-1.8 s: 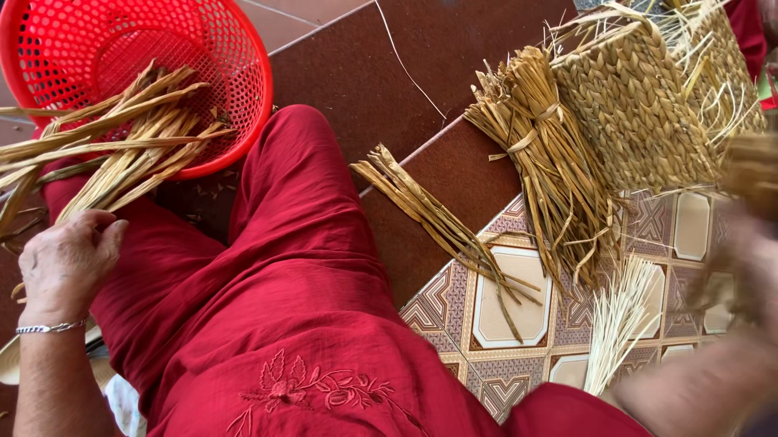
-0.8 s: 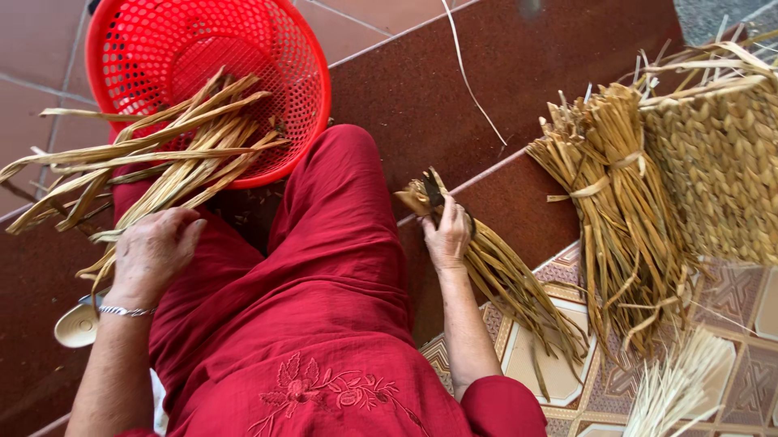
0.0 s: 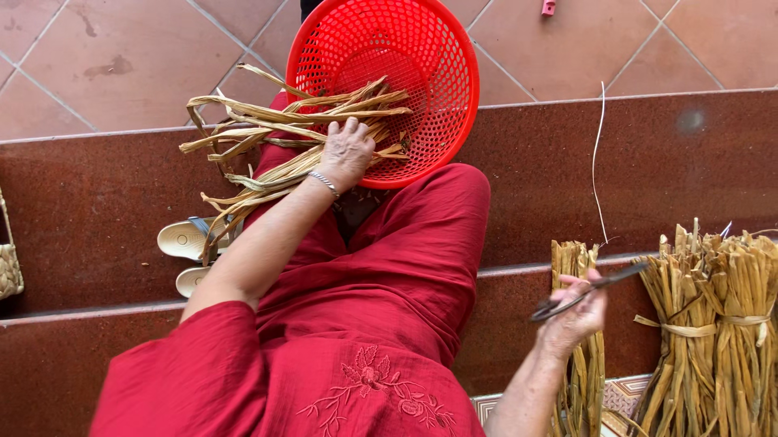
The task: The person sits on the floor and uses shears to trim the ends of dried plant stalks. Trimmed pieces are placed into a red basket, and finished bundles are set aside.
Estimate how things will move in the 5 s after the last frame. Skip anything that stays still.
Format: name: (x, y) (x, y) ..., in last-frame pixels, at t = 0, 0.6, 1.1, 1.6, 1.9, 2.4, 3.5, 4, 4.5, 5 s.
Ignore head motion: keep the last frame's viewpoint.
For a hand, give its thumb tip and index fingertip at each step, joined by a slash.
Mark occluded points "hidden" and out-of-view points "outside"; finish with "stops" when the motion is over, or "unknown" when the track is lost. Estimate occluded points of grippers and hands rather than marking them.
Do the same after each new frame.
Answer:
black metal shears: (583, 293) (458, 211) (422, 213) (393, 233) (393, 233) (388, 235) (416, 215) (425, 210) (426, 208) (402, 222)
handful of long dried stalks: (304, 136) (300, 219) (282, 257) (284, 255) (284, 253) (285, 252) (282, 219) (285, 225) (287, 243) (295, 249)
left hand: (363, 155)/(361, 149) (336, 211)/(334, 210) (371, 229)/(374, 217) (370, 198)/(377, 200) (375, 198)/(378, 202) (375, 200)/(377, 206) (359, 172)/(356, 165) (351, 200)/(352, 200) (365, 218)/(363, 206) (373, 193)/(378, 195)
right hand: (583, 279)/(584, 271) (439, 214)/(444, 195) (394, 216)/(407, 199) (396, 236)/(375, 218) (391, 237)/(378, 222) (384, 241)/(377, 230) (443, 198)/(397, 205) (415, 197)/(410, 192) (393, 210)/(404, 193) (387, 221)/(383, 206)

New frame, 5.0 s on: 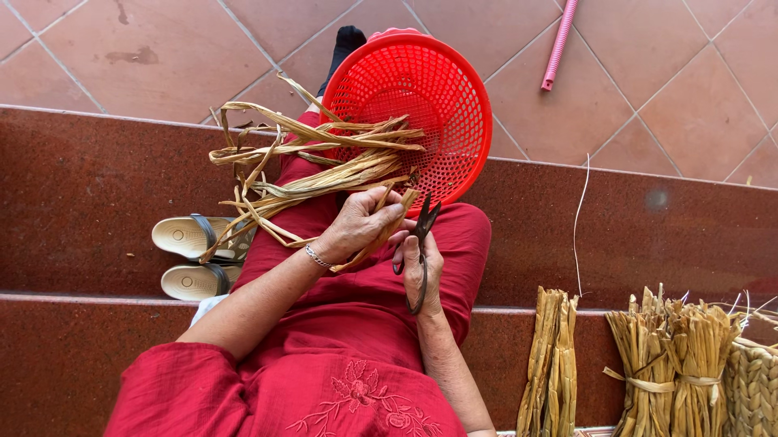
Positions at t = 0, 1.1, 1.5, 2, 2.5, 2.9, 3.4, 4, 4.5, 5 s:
black metal shears: (421, 239) (432, 238) (411, 244) (410, 244) (410, 245) (440, 239) (442, 237) (461, 229) (450, 228) (427, 230)
handful of long dried stalks: (319, 249) (320, 249) (319, 250) (319, 250) (319, 250) (312, 244) (296, 206) (315, 226) (329, 232) (321, 238)
left hand: (400, 208)/(403, 211) (404, 217)/(407, 217) (402, 214)/(397, 221) (403, 217)/(399, 225) (403, 221)/(401, 227) (385, 203)/(387, 211) (376, 185)/(375, 182) (381, 223)/(366, 224) (410, 224)/(414, 209) (402, 211)/(400, 210)
right hand: (408, 236)/(404, 222) (430, 233)/(415, 218) (405, 243)/(400, 231) (406, 245)/(399, 234) (410, 245)/(398, 239) (463, 234)/(421, 233) (462, 225)/(426, 225) (444, 213)/(450, 205) (421, 224)/(435, 206) (407, 230)/(410, 215)

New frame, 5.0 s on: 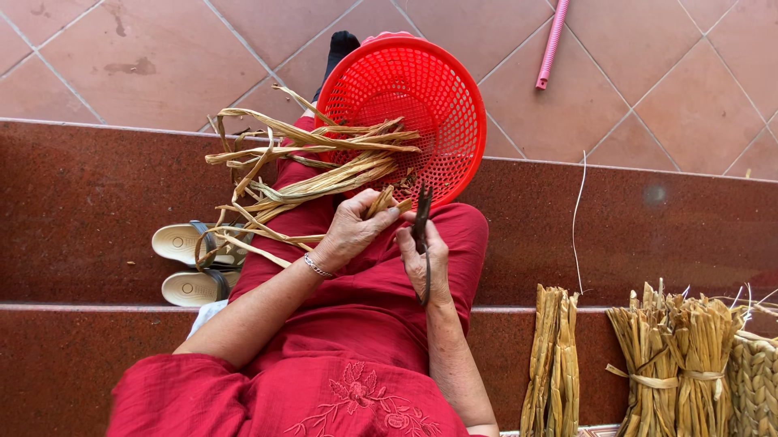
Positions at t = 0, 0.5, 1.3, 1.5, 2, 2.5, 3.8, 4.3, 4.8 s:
black metal shears: (422, 231) (407, 240) (405, 241) (406, 241) (405, 242) (420, 243) (444, 226) (439, 228) (416, 233)
handful of long dried stalks: (316, 240) (315, 241) (315, 242) (315, 242) (314, 242) (292, 195) (305, 226) stops
left hand: (396, 212)/(395, 211) (395, 210)/(391, 213) (396, 213)/(398, 215) (396, 214)/(397, 217) (397, 217)/(394, 223) (371, 167)/(361, 157) (378, 240)/(380, 219) (393, 220)/(390, 225) (385, 209)/(385, 209)
right hand: (402, 231)/(405, 216) (404, 237)/(390, 228) (400, 243)/(396, 229) (400, 239)/(394, 236) (404, 238)/(393, 236) (426, 222)/(398, 232) (417, 221)/(430, 205) (406, 226)/(421, 205) (404, 225)/(397, 210)

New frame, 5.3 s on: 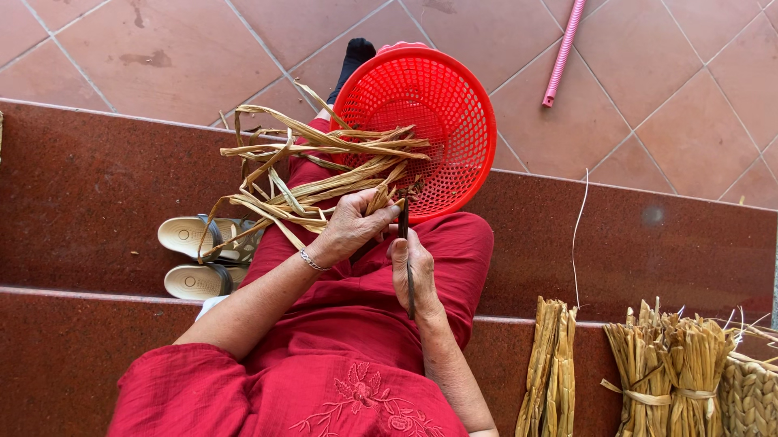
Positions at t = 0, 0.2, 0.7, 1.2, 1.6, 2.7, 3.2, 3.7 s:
black metal shears: (405, 243) (404, 243) (403, 243) (405, 244) (430, 243) (448, 228) (429, 236) (424, 235)
handful of long dried stalks: (312, 222) (313, 222) (313, 222) (314, 223) (293, 209) (294, 245) (320, 238) (315, 238)
left hand: (396, 209)/(389, 215) (395, 209)/(390, 214) (394, 211)/(390, 218) (395, 214)/(390, 223) (373, 184)/(375, 185) (349, 259)/(347, 252) (401, 224)/(400, 214) (390, 210)/(396, 205)
right hand: (399, 239)/(390, 227) (398, 240)/(390, 228) (397, 245)/(392, 228) (400, 246)/(395, 228) (451, 231)/(410, 232) (434, 215)/(435, 207) (397, 232)/(411, 218) (394, 232)/(403, 219)

